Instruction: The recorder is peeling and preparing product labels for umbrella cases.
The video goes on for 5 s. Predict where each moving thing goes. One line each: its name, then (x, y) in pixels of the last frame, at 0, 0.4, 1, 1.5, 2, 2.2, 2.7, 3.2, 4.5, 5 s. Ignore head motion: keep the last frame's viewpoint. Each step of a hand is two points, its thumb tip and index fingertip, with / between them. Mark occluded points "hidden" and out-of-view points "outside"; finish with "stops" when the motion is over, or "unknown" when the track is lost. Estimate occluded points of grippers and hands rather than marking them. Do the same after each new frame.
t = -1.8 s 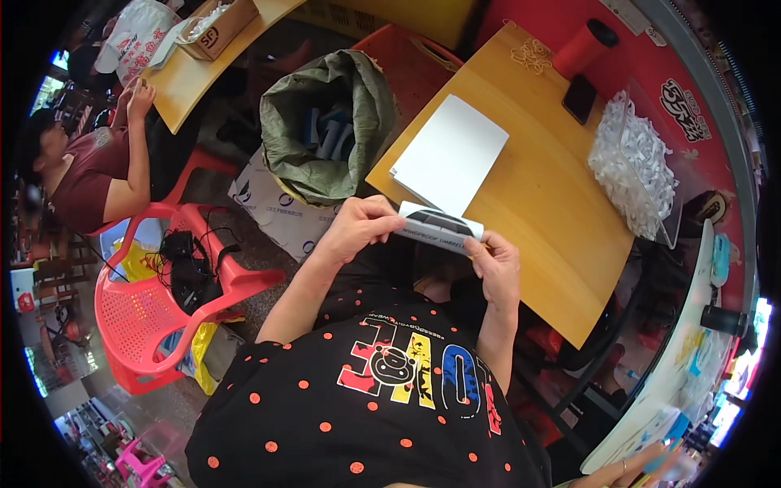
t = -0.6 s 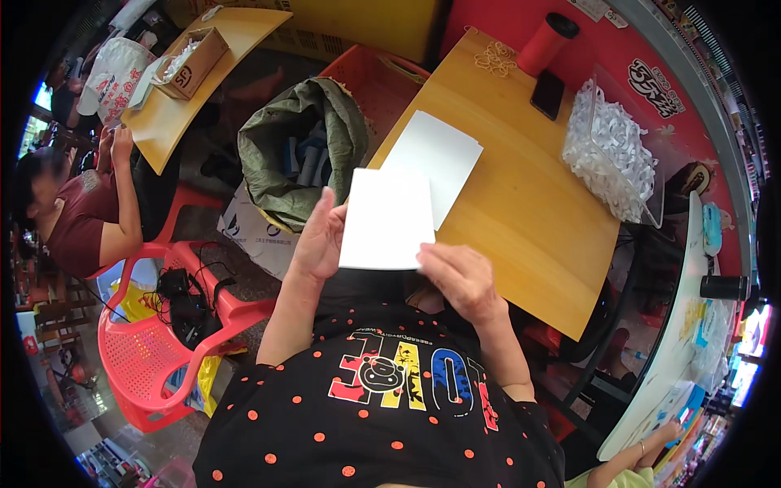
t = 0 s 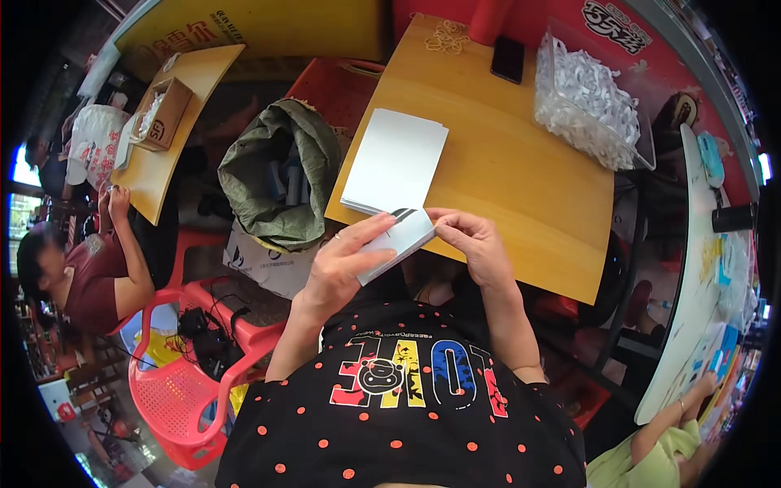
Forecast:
printed umbrella label sheet: (398, 242) (414, 220) (414, 224) (409, 227) (412, 228) (414, 230) (410, 230) (408, 231) (401, 223) (405, 221)
left hand: (375, 259)/(393, 251) (355, 241)/(359, 220) (389, 246)/(398, 235) (384, 243)/(393, 238) (382, 237)/(398, 230) (386, 238)/(400, 231) (383, 239)/(397, 230) (381, 239)/(395, 232) (394, 242)/(395, 228) (400, 240)/(400, 227)
right hand: (441, 226)/(434, 229) (458, 218)/(458, 213) (456, 222)/(458, 222) (450, 222)/(451, 217) (451, 224)/(452, 219) (453, 225)/(454, 219) (447, 223)/(445, 214) (441, 229)/(435, 224) (444, 235)/(445, 232) (446, 233)/(448, 227)

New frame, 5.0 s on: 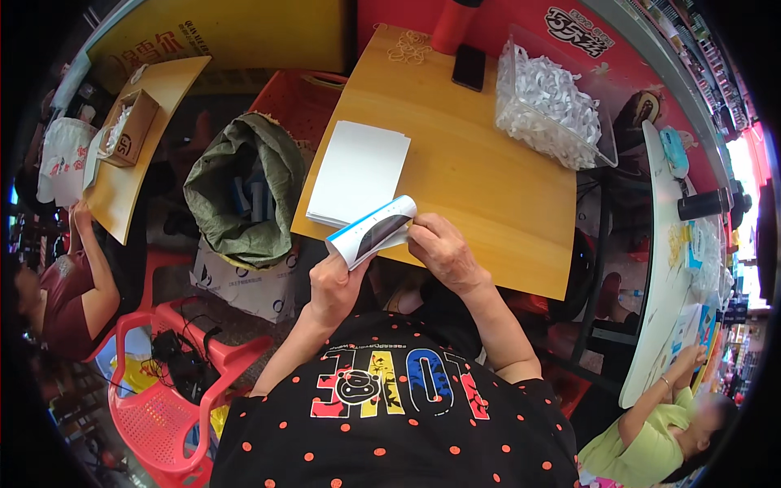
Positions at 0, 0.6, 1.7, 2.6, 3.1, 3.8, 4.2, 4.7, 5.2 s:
printed umbrella label sheet: (371, 232) (368, 235) (386, 238) (361, 222) (372, 223) (381, 226) (383, 226) (357, 256) (242, 207)
left hand: (368, 251)/(367, 238) (364, 256)/(363, 240) (368, 264)/(376, 245) (348, 234)/(358, 225) (356, 233)/(367, 227) (368, 233)/(376, 229) (373, 230)/(376, 229) (326, 257)/(325, 272) (235, 231)/(228, 228)
right hand: (413, 241)/(414, 235) (420, 232)/(423, 226) (414, 304)/(419, 303) (480, 170)/(480, 167) (417, 221)/(421, 221) (402, 227)/(401, 217) (407, 225)/(402, 218) (390, 253)/(394, 264) (379, 231)/(377, 210)

